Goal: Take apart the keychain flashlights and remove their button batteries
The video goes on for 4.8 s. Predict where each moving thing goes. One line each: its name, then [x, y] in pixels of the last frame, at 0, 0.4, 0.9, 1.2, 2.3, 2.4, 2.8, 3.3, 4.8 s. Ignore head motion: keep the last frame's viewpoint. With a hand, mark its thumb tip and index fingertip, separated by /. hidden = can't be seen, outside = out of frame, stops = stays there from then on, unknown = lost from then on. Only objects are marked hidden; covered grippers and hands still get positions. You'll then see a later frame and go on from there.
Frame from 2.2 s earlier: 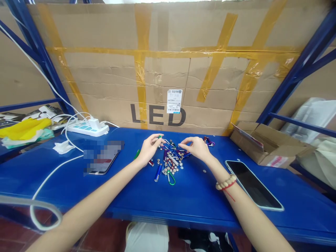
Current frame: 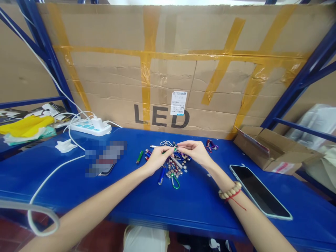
green flashlight body: [174, 150] [176, 153] [170, 154] [169, 152] [170, 156] [169, 154] [169, 153] [170, 150] [160, 150]
left hand: [176, 148]/[175, 158] [178, 154]/[182, 155] [177, 154]/[180, 152] [178, 154]/[179, 151] [178, 156]/[179, 147] [177, 155]/[179, 148] [177, 154]/[179, 150] [181, 149]/[178, 146] [163, 140]/[167, 144]
right hand: [178, 150]/[176, 145] [178, 153]/[179, 153] [176, 155]/[178, 156] [176, 153]/[177, 155] [176, 154]/[177, 157] [175, 153]/[177, 156] [174, 153]/[178, 156] [177, 145]/[178, 153] [171, 183]/[180, 178]

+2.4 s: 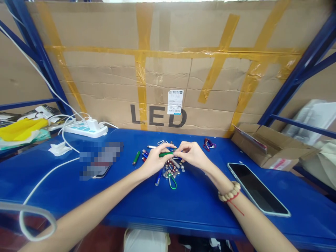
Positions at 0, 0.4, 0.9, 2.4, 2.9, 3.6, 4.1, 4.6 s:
green flashlight body: [166, 154] [165, 153] [166, 150] [156, 150] [156, 148] [157, 144] [160, 147] [161, 148]
green carabiner with end cap: [172, 182] [172, 182] [172, 182] [173, 185] [171, 153] [171, 148] [173, 144] [175, 151]
left hand: [174, 154]/[176, 148] [174, 153]/[176, 149] [177, 149]/[174, 146] [159, 140]/[163, 144] [163, 139]/[163, 140] [171, 143]/[162, 149] [173, 146]/[163, 149] [169, 147]/[164, 151]
right hand: [171, 153]/[174, 155] [170, 152]/[175, 156] [173, 145]/[175, 153] [167, 184]/[177, 178] [172, 157]/[172, 160] [170, 155]/[171, 153] [173, 147]/[171, 137] [171, 155]/[168, 149]

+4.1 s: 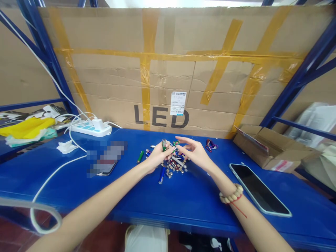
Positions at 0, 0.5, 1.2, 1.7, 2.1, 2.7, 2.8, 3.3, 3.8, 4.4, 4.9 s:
green flashlight body: [164, 146] [165, 147] [166, 147] [162, 146] [164, 149] [166, 147] [167, 151] stops
green carabiner with end cap: [176, 144] [179, 151] [177, 151] [175, 149] [173, 154] [178, 144] [176, 145] [173, 145] [174, 148] [172, 149] [175, 149]
left hand: [177, 146]/[167, 149] [173, 147]/[168, 150] [173, 145]/[167, 149] [171, 144]/[164, 148] [171, 148]/[165, 152] [176, 149]/[167, 152] [178, 156]/[168, 156] [171, 157]/[165, 158] [170, 164]/[166, 160] [171, 165]/[165, 161] [171, 159]/[164, 157]
right hand: [177, 147]/[175, 138] [174, 155]/[172, 148] [174, 156]/[172, 153] [171, 152]/[170, 147] [170, 158]/[173, 162] [180, 145]/[178, 151] [179, 146]/[176, 151] [175, 150]/[171, 151] [173, 151]/[171, 154] [173, 152]/[173, 157] [175, 153]/[171, 149]

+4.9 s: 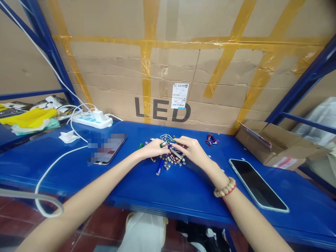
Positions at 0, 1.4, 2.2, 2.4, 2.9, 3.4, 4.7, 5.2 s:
green flashlight body: [164, 144] hidden [223, 145] stops
green carabiner with end cap: [173, 141] hidden [216, 139] stops
silver flashlight body: hidden [158, 140] [162, 137] [162, 138] [162, 137] [162, 135] [169, 143] [169, 142]
left hand: [169, 151]/[163, 150] [153, 139]/[156, 136] [163, 141]/[165, 138] [163, 141]/[167, 139] [164, 140]/[167, 138] [163, 138]/[166, 136] [174, 145]/[175, 144] [175, 144]/[177, 145]
right hand: [174, 145]/[170, 142] [210, 137]/[204, 135] [176, 151]/[174, 148] [176, 151]/[175, 149] [177, 150]/[178, 149] [185, 145]/[180, 145] [176, 142]/[175, 141] [176, 141]/[173, 141]

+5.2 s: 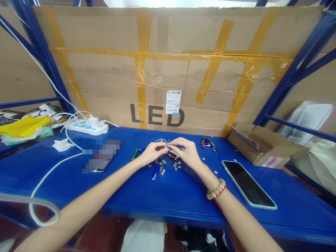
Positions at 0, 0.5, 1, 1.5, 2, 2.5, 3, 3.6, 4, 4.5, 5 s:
silver flashlight body: [164, 147] [163, 148] [159, 142] [159, 144] [159, 142] [160, 143] [162, 147] [160, 143] [159, 142] [160, 144] [156, 144]
left hand: [170, 149]/[172, 149] [168, 151]/[171, 150] [163, 143]/[164, 142] [163, 146]/[164, 143] [162, 144]/[162, 141] [164, 145]/[166, 143] [167, 150]/[169, 148] [164, 146]/[164, 144] [163, 144]/[163, 142] [163, 147]/[165, 145] [159, 148]/[160, 145]
right hand: [170, 145]/[168, 146] [168, 151]/[166, 151] [165, 165]/[164, 162] [170, 147]/[170, 149] [166, 160]/[165, 160] [167, 158]/[167, 157] [168, 148]/[164, 148] [163, 162]/[164, 155] [164, 165]/[162, 165] [169, 157]/[169, 159] [171, 162]/[170, 163]

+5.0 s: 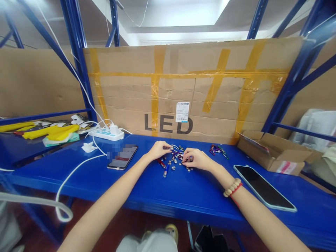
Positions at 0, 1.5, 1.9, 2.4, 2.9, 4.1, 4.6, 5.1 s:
silver flashlight body: [169, 148] [171, 143] [167, 139] [173, 146] [178, 149] [182, 152] [180, 149] [167, 139]
left hand: [172, 151]/[173, 149] [175, 144]/[175, 144] [172, 140]/[171, 141] [178, 146]/[178, 147] [183, 150]/[182, 150] [183, 151]/[186, 153] [182, 150]/[185, 150] [172, 137]/[171, 138]
right hand: [184, 164]/[183, 164] [189, 144]/[186, 143] [191, 149]/[186, 148] [189, 153]/[188, 152] [185, 145]/[184, 143] [183, 151]/[184, 154] [183, 149]/[183, 152] [194, 149]/[191, 149]

